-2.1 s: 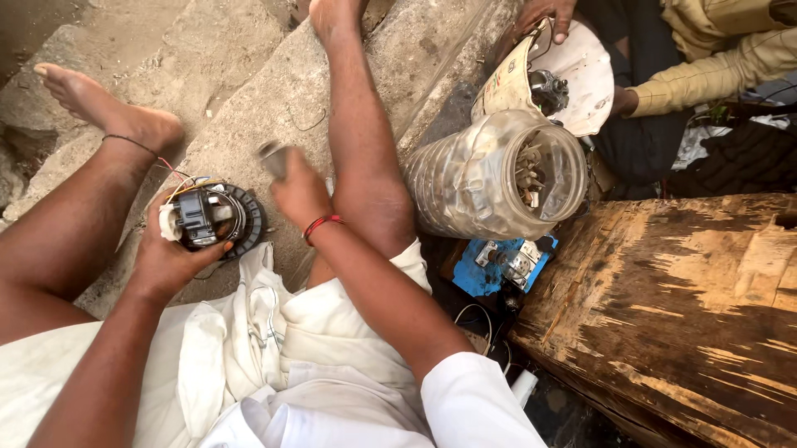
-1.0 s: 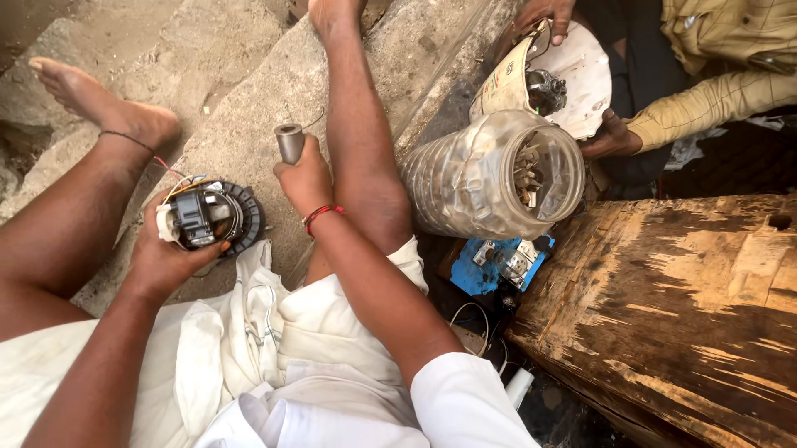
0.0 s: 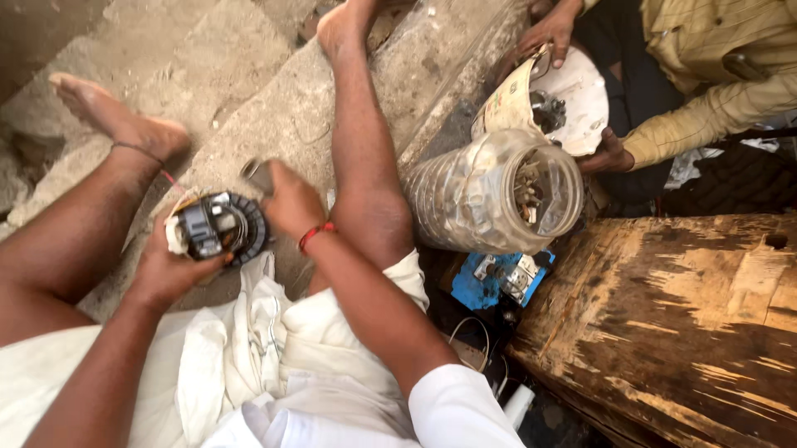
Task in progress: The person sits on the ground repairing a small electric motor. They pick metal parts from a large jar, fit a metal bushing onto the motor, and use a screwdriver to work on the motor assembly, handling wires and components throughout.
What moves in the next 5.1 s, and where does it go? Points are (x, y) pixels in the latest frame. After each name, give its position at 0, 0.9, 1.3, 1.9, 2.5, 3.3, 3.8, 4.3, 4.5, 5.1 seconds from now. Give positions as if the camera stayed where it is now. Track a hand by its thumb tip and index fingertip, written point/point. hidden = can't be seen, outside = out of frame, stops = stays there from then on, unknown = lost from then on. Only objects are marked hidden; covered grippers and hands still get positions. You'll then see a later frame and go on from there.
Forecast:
small black electric motor: (215, 229) (214, 231) (212, 231) (211, 231) (223, 220) (222, 223) (198, 222) stops
cylindrical metal bushing: (258, 175) (297, 159) (303, 158) (279, 178) (288, 206) (303, 198) (258, 210) (252, 207) (279, 188) (269, 195)
left hand: (228, 263)/(184, 206) (225, 264)/(186, 206) (224, 263)/(178, 203) (224, 266)/(169, 202) (255, 241)/(175, 210) (251, 244)/(182, 209) (228, 237)/(184, 200) stops
right hand: (270, 201)/(271, 171) (278, 188)/(289, 165) (282, 184)/(298, 162) (268, 203)/(278, 178) (271, 228)/(287, 209) (285, 218)/(306, 201) (260, 232)/(269, 201) (259, 222)/(263, 190) (268, 204)/(279, 173) (262, 212)/(271, 184)

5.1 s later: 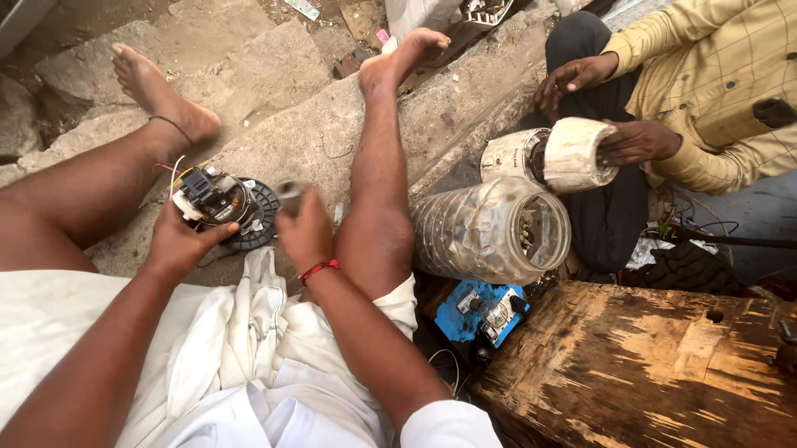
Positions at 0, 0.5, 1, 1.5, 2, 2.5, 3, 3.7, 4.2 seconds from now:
small black electric motor: (222, 203) (232, 209) (241, 209) (243, 209) (233, 211) (226, 210) (229, 212) (223, 211) (230, 212)
cylindrical metal bushing: (290, 197) (322, 189) (323, 201) (324, 201) (330, 205) (268, 220) (317, 199) (277, 212) (328, 201)
left hand: (241, 222)/(209, 176) (249, 232)/(208, 182) (257, 237)/(210, 183) (257, 233)/(209, 182) (250, 234)/(207, 186) (248, 236)/(206, 190) stops
right hand: (280, 211)/(295, 187) (298, 197)/(318, 187) (298, 210)/(315, 205) (296, 212)/(311, 210) (292, 210)/(306, 213) (269, 225)/(280, 222) (290, 212)/(303, 213) (265, 227)/(285, 219) (289, 213)/(302, 214)

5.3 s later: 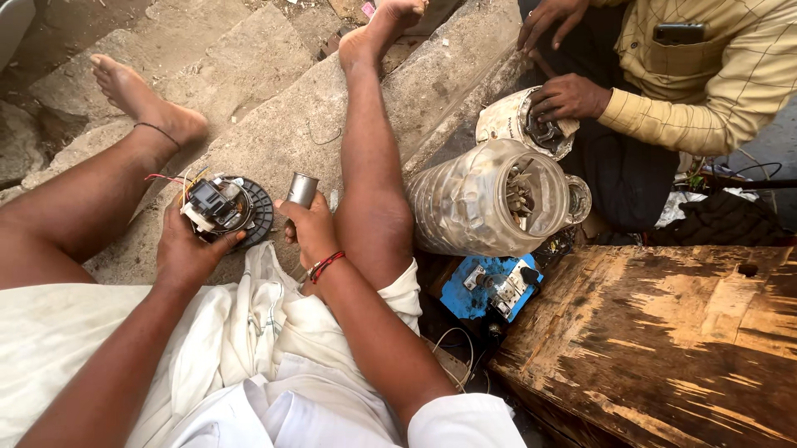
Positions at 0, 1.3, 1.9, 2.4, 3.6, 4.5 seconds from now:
small black electric motor: (224, 209) (241, 208) (239, 207) (242, 209) (238, 208) (238, 203)
cylindrical metal bushing: (301, 190) (288, 186) (303, 174) (317, 164) (283, 201) (279, 245)
left hand: (244, 236)/(189, 188) (263, 236)/(207, 189) (261, 235)/(205, 189) (262, 238)/(205, 190) (260, 236)/(201, 187) (249, 238)/(202, 174)
right hand: (277, 204)/(293, 200) (284, 194)/(297, 175) (293, 180)/(305, 164) (300, 180)/(314, 162) (295, 188)/(309, 173) (287, 263)/(282, 225)

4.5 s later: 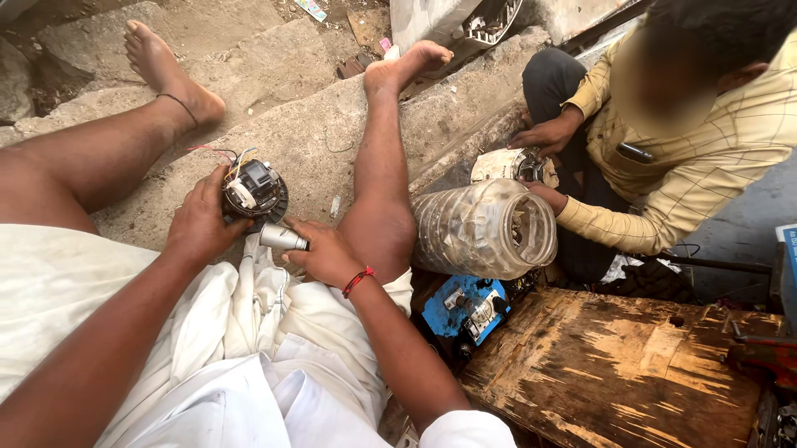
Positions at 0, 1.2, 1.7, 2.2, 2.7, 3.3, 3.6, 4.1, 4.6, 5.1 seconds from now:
cylindrical metal bushing: (281, 238) (244, 242) (266, 232) (277, 239) (322, 214) (315, 183) (311, 170) (318, 208) (322, 206) (330, 202)
left hand: (254, 225)/(226, 156) (257, 219)/(232, 163) (259, 218)/(231, 165) (267, 222)/(230, 169) (263, 227)/(240, 149) (268, 222)/(237, 157) (272, 227)/(226, 152) (262, 230)/(250, 157) (258, 228)/(240, 161) (260, 227)/(240, 158)
right hand: (287, 256)/(288, 220) (261, 262)/(261, 225) (274, 251)/(272, 221) (289, 257)/(290, 226) (328, 220)/(312, 225) (316, 183)/(309, 185) (313, 172)/(305, 174) (305, 216)/(309, 213) (306, 216)/(315, 210) (313, 212)/(318, 213)

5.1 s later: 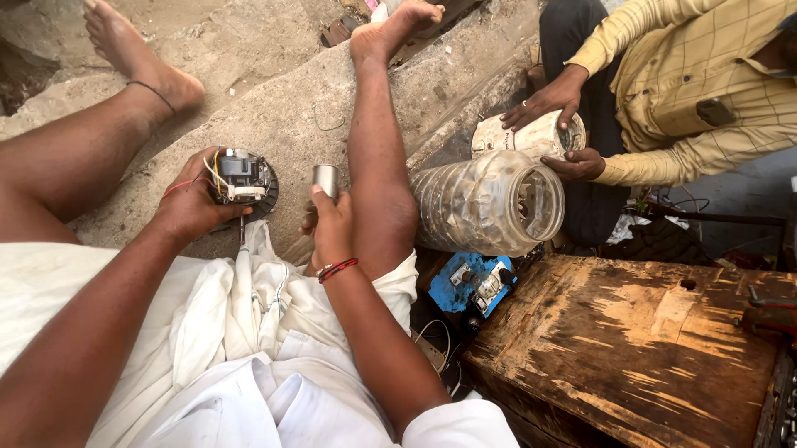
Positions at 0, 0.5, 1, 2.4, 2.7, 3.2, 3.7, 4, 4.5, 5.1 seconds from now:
small black electric motor: (244, 182) (242, 181) (239, 179) (226, 174) stops
cylindrical metal bushing: (325, 182) (350, 181) (317, 187) (334, 195) (301, 180) (338, 187) (287, 198) (245, 246) (246, 221) (251, 245)
left hand: (253, 214)/(224, 142) (254, 213)/(222, 141) (250, 210)/(218, 139) (250, 195)/(218, 132) (247, 196)/(217, 137) (245, 195)/(227, 151) (245, 196)/(208, 128) (244, 199)/(208, 124) (241, 202)/(209, 128) (240, 203)/(221, 140)
right hand: (308, 194)/(313, 194) (324, 187)/(326, 192) (301, 196)/(305, 202) (303, 196)/(310, 196) (279, 191)/(283, 192) (295, 190)/(299, 194) (280, 218)/(291, 199) (264, 234)/(252, 226) (270, 214)/(265, 206) (266, 218)/(264, 213)

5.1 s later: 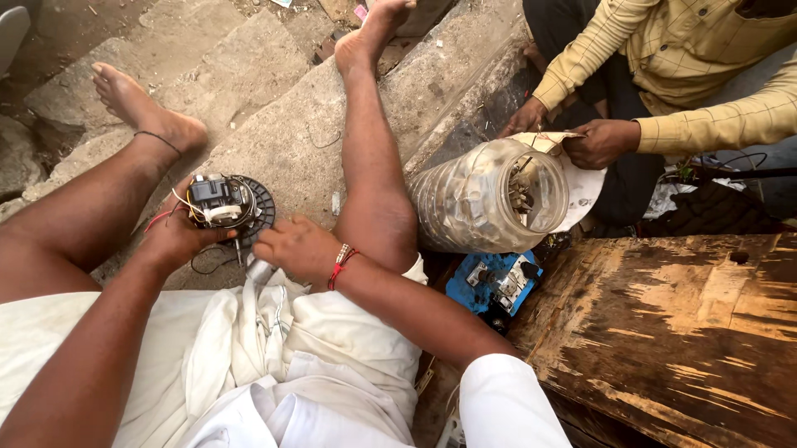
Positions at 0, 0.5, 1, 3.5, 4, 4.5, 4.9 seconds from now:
cylindrical metal bushing: (260, 270) (293, 189) (296, 185) hidden hidden (303, 194) (303, 194)
yellow-handled screwdriver: hidden hidden hidden (408, 410) (410, 407) (500, 388) (368, 236)
right hand: (272, 241)/(269, 238) (309, 206)/(312, 192) (293, 193)/(310, 182) (501, 420)/(510, 409) (401, 409)/(415, 413) (504, 380)/(512, 382) (398, 235)/(401, 213)

